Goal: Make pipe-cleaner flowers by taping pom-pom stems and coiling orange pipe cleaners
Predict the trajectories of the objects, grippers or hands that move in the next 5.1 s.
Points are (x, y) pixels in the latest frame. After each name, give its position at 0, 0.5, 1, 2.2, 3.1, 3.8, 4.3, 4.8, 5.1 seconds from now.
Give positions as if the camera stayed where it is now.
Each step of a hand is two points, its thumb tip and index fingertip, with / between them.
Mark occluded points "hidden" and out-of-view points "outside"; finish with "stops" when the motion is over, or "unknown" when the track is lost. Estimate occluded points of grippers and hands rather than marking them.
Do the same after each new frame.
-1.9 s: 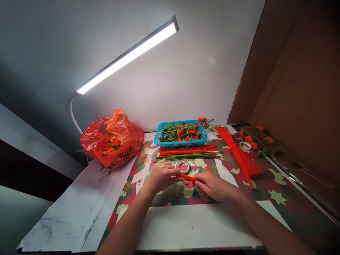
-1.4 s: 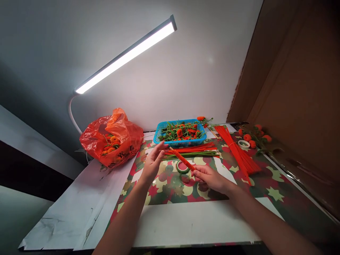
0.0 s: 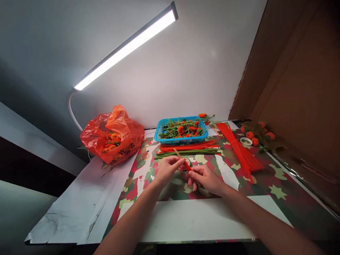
coiled orange pipe cleaner: (186, 166) (187, 169) (186, 165) (185, 163) (185, 174) (183, 167) (184, 171) (185, 172) (186, 165)
thin wooden stick: (188, 168) (189, 172) (188, 172) (187, 169) (186, 177) (186, 172) (186, 175) (186, 175) (190, 173)
left hand: (185, 159)/(185, 164) (185, 165)/(188, 160) (190, 167)/(188, 168) (192, 168)/(187, 172) (184, 164)/(180, 164) (177, 156)/(183, 151) (180, 158)/(182, 160) (183, 158)/(182, 163) (185, 167)/(189, 158)
right hand: (187, 172)/(186, 179) (191, 173)/(185, 178) (185, 178)/(187, 181) (185, 176)/(186, 180) (185, 183)/(185, 187) (191, 175)/(188, 183) (187, 180)/(187, 187) (182, 180)/(189, 188) (192, 176)/(189, 185)

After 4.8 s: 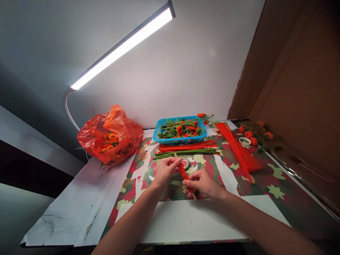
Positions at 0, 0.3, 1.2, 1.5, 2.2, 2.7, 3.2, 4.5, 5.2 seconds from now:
coiled orange pipe cleaner: (183, 172) (184, 166) (183, 166) (182, 167) (183, 167) (184, 165) (184, 164) (182, 169) (183, 161)
thin wooden stick: (185, 176) (188, 173) (187, 173) (187, 174) (187, 173) (188, 172) (188, 171) (184, 173) (187, 168)
left hand: (182, 158)/(181, 164) (183, 167)/(188, 158) (186, 174)/(187, 166) (186, 175)/(187, 167) (186, 174)/(187, 165) (187, 172)/(190, 168) (189, 172)/(193, 172) (181, 162)/(181, 160) (185, 166)/(187, 162)
right hand: (181, 181)/(187, 188) (190, 176)/(187, 185) (190, 174)/(188, 183) (189, 176)/(187, 183) (190, 174)/(188, 182) (192, 172)/(189, 182) (191, 174)/(189, 182) (186, 174)/(184, 185) (188, 170)/(188, 183)

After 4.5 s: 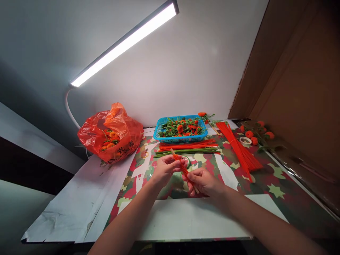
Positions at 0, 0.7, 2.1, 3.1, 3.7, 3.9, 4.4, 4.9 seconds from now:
coiled orange pipe cleaner: (183, 167) (184, 160) (170, 158) (153, 152) (137, 150) (139, 151) (149, 149) (152, 150)
thin wooden stick: (185, 171) (187, 167) (180, 163) hidden hidden hidden hidden hidden
green pipe cleaner: hidden hidden hidden hidden (190, 151) (196, 147) (202, 151) (202, 151)
left hand: (182, 161)/(182, 159) (186, 165)/(188, 160) (183, 162)/(179, 156) (163, 146)/(166, 154) (152, 143)/(149, 148) (153, 144)/(151, 147) (160, 145)/(159, 145) (165, 148)/(162, 146)
right hand: (187, 173)/(185, 183) (189, 169)/(188, 181) (192, 165)/(196, 175) (196, 154)/(195, 153) (171, 150)/(169, 151) (173, 142)/(169, 142) (173, 145)/(172, 148) (172, 148)/(171, 150)

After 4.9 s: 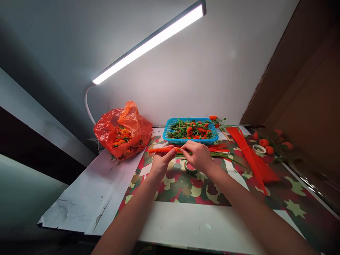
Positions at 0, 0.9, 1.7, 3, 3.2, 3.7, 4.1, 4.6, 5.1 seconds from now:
coiled orange pipe cleaner: (162, 150) (159, 147) (163, 148) (175, 150) (173, 152) (176, 148) (174, 148) (174, 147) (173, 144)
green pipe cleaner: (214, 156) (183, 151) (183, 152) (187, 161) (187, 163) (187, 161) (186, 158) (185, 159) (182, 159)
left hand: (175, 149)/(172, 147) (163, 141)/(167, 144) (168, 144)/(172, 146) (178, 153)/(178, 146) (180, 152)/(179, 149) (178, 151)/(179, 147) (177, 151)/(179, 148) (176, 151)/(178, 146) (175, 150)/(172, 142)
right hand: (182, 149)/(181, 152) (186, 154)/(185, 157) (187, 153)/(189, 160) (186, 148)/(176, 143) (183, 147)/(175, 142) (186, 142)/(183, 138) (195, 143)/(185, 140) (194, 144)/(186, 143) (187, 144)/(183, 143)

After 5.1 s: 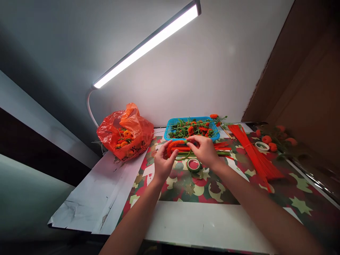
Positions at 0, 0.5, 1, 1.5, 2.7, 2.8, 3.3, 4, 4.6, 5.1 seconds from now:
coiled orange pipe cleaner: (174, 144) (178, 145) (176, 145) (177, 145) (175, 149) (175, 149) (175, 149) stops
green pipe cleaner: (184, 158) (183, 157) (181, 159) (182, 160) (180, 166) (180, 166) (180, 164) (184, 164) (184, 162) (187, 161)
left hand: (176, 150)/(174, 142) (175, 150)/(178, 146) (175, 149)/(174, 145) (177, 149)/(175, 145) (177, 149)/(175, 148) (177, 150)/(175, 148) (174, 149)/(172, 147) (180, 151)/(178, 150) stops
right hand: (188, 143)/(185, 142) (190, 144)/(189, 146) (186, 146)/(186, 145) (186, 145)/(185, 145) (182, 154)/(184, 154) (182, 155)/(184, 154) (184, 152)/(185, 151) (187, 150)/(187, 150) (187, 149)/(187, 149) (186, 147)/(186, 147)

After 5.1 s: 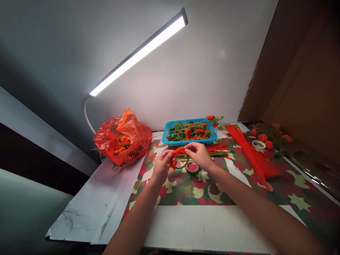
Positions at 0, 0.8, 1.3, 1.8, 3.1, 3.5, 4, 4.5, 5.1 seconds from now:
green pipe cleaner: (185, 164) (190, 166) (190, 164) (189, 165) (187, 164) (186, 164) (186, 163) (179, 164) (172, 152)
left hand: (174, 152)/(175, 153) (177, 155)/(176, 154) (177, 155)/(175, 152) (178, 155)/(176, 154) (175, 153)/(175, 152) (177, 154)/(177, 152) (172, 151)/(173, 153) (160, 147)/(160, 150) (163, 147)/(163, 151)
right hand: (184, 150)/(184, 150) (187, 151)/(185, 152) (187, 148)/(187, 149) (188, 150)/(186, 152) (188, 149)/(186, 150) (187, 149)/(186, 151) (186, 151)/(186, 149) (188, 159)/(188, 156) (176, 158)/(177, 150)

